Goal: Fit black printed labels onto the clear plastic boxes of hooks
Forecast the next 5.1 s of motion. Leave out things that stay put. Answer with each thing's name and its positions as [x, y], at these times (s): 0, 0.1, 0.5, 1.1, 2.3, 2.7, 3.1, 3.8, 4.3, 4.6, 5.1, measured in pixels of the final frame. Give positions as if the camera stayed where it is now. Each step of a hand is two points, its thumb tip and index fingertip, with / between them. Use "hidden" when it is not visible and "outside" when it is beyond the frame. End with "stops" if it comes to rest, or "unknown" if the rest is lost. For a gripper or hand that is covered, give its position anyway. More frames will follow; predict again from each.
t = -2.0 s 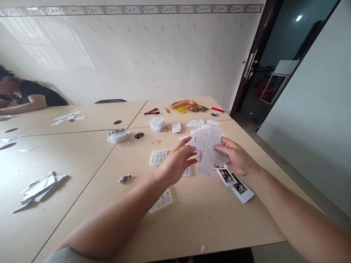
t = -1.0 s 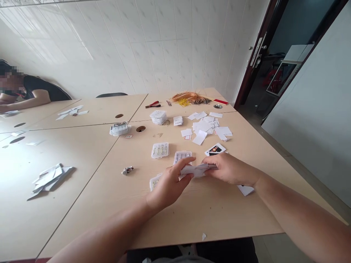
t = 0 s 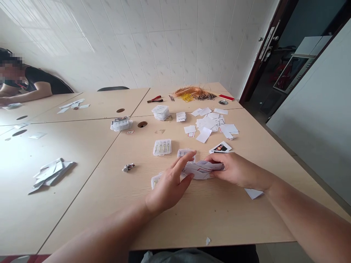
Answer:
stack of white paper labels: [202, 169] [203, 170] [206, 169] [206, 170] [205, 173] [205, 172] [205, 172] stops
left hand: [189, 173]/[195, 153] [188, 173]/[196, 157] [188, 172]/[195, 159] [187, 173]/[191, 154] [192, 176]/[200, 162] [191, 176]/[199, 158] [190, 175]/[197, 156] [191, 175]/[201, 162] [192, 175]/[202, 160] [191, 176]/[199, 168] [191, 176]/[200, 169]
right hand: [211, 173]/[201, 169] [209, 173]/[201, 167] [214, 160]/[210, 168] [212, 159]/[211, 167] [214, 176]/[214, 178] [210, 178]/[197, 163] [211, 178]/[195, 168] [218, 168]/[219, 175] [213, 176]/[206, 171] [215, 173]/[209, 175] [217, 176]/[198, 169]

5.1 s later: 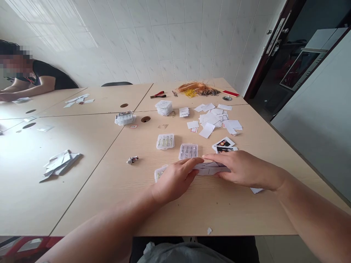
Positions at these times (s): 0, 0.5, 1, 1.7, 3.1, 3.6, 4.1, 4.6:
stack of white paper labels: [210, 168] [207, 168] [205, 168] [210, 168] [209, 168] [207, 170] [203, 155] [189, 160]
left hand: [194, 169]/[202, 163] [195, 171]/[200, 161] [195, 170]/[198, 164] [197, 170]/[198, 167] [195, 172]/[203, 159] [195, 169]/[201, 162] [197, 159]/[191, 140] [191, 149]/[201, 148]
right hand: [220, 170]/[201, 163] [218, 169]/[200, 159] [219, 171]/[202, 157] [223, 167]/[217, 164] [219, 169]/[207, 165] [216, 167]/[221, 177] [207, 159]/[209, 166] [201, 154]/[204, 162]

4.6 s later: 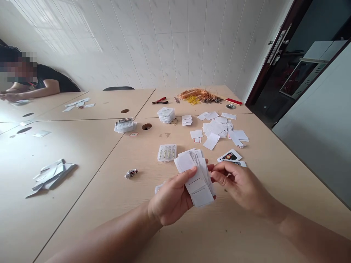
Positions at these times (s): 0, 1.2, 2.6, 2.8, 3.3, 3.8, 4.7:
stack of white paper labels: [195, 178] [209, 194] [193, 185] [202, 206] [205, 205] [215, 197] [215, 192]
left hand: [198, 165]/[208, 163] [198, 200]/[198, 198] [200, 172]/[209, 173] [209, 196]/[225, 204] [211, 205]/[226, 213] [203, 210]/[211, 178] [204, 197]/[206, 194]
right hand: [209, 172]/[211, 180] [225, 194]/[213, 198] [210, 177]/[206, 164] [214, 176]/[204, 159] [209, 185]/[202, 167] [220, 196]/[213, 202] [224, 193]/[209, 193]

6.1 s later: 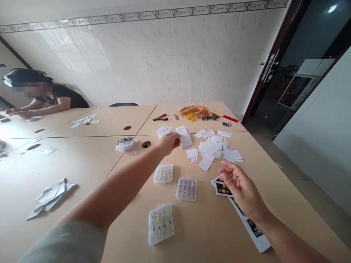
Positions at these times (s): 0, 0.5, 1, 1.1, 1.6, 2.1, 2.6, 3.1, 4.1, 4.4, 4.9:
red-bordered white labels: [192, 154] [192, 154] [197, 155] [197, 154] [195, 155] [222, 161] [243, 153] [241, 157] [252, 157] [256, 161] [256, 161]
fanned bunch of white labels: [206, 162] [206, 162] [206, 162] [206, 162] [206, 162] [206, 162] [206, 162] [207, 163] [214, 157] [208, 154] [206, 160]
left hand: [184, 132]/[184, 133] [184, 134]/[180, 132] [198, 158]/[197, 153] [198, 159]/[197, 154] [199, 156]/[196, 153] [221, 166]/[220, 157] [210, 157]/[207, 151] [208, 159]/[206, 154] [214, 149]/[214, 150] [206, 147]/[207, 149] [204, 158]/[205, 155]
right hand: [222, 171]/[218, 164] [221, 174]/[216, 166] [223, 167]/[222, 163] [223, 167]/[222, 163] [223, 168]/[221, 164] [220, 163]/[221, 165] [240, 152]/[239, 152] [234, 162]/[234, 156] [235, 156]/[235, 154] [227, 164]/[227, 161] [226, 166]/[228, 162]

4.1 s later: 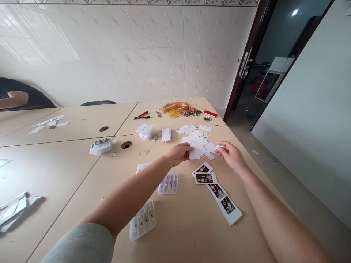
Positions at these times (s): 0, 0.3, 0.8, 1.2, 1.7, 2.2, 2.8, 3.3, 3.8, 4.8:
fanned bunch of white labels: [195, 151] [188, 149] [185, 155] [187, 157] [194, 160] [194, 160] [187, 156] [191, 162] [207, 153] [213, 150]
left hand: [194, 144]/[195, 145] [186, 143]/[187, 144] [184, 153]/[184, 150] [185, 154]/[185, 152] [193, 154]/[194, 154] [192, 148]/[195, 151] [191, 152]/[189, 154] [197, 161]/[193, 159] [203, 154]/[200, 143] [185, 133]/[185, 134]
right hand: [213, 148]/[214, 146] [206, 156]/[208, 153] [206, 158]/[208, 155] [207, 155]/[208, 152] [207, 150]/[208, 148] [202, 157]/[201, 158] [216, 154]/[217, 152] [213, 153]/[213, 153] [203, 152]/[202, 152] [209, 147]/[208, 147]

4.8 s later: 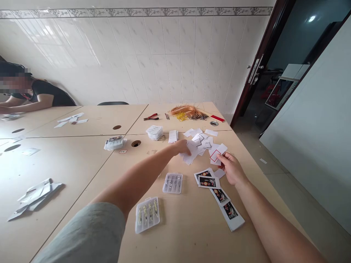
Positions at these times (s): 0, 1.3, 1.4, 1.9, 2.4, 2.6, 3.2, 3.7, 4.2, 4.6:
fanned bunch of white labels: [218, 154] [204, 159] [205, 159] [211, 154] [207, 152] [209, 152] [226, 149] stops
black-bordered white labels: [190, 152] [199, 145] [199, 145] [192, 146] hidden hidden hidden hidden hidden hidden
left hand: [192, 136]/[191, 137] [196, 145]/[199, 147] [196, 145]/[199, 147] [193, 146]/[196, 148] [201, 152]/[206, 157] [205, 153]/[207, 156] [206, 145]/[205, 142] [199, 149]/[198, 145] [193, 152]/[194, 146] [196, 141]/[196, 136]
right hand: [215, 151]/[213, 151] [204, 159]/[202, 159] [204, 159]/[202, 158] [213, 153]/[210, 152] [213, 153]/[211, 153] [215, 152]/[212, 152] [229, 147]/[226, 146] [228, 147]/[225, 148] unknown

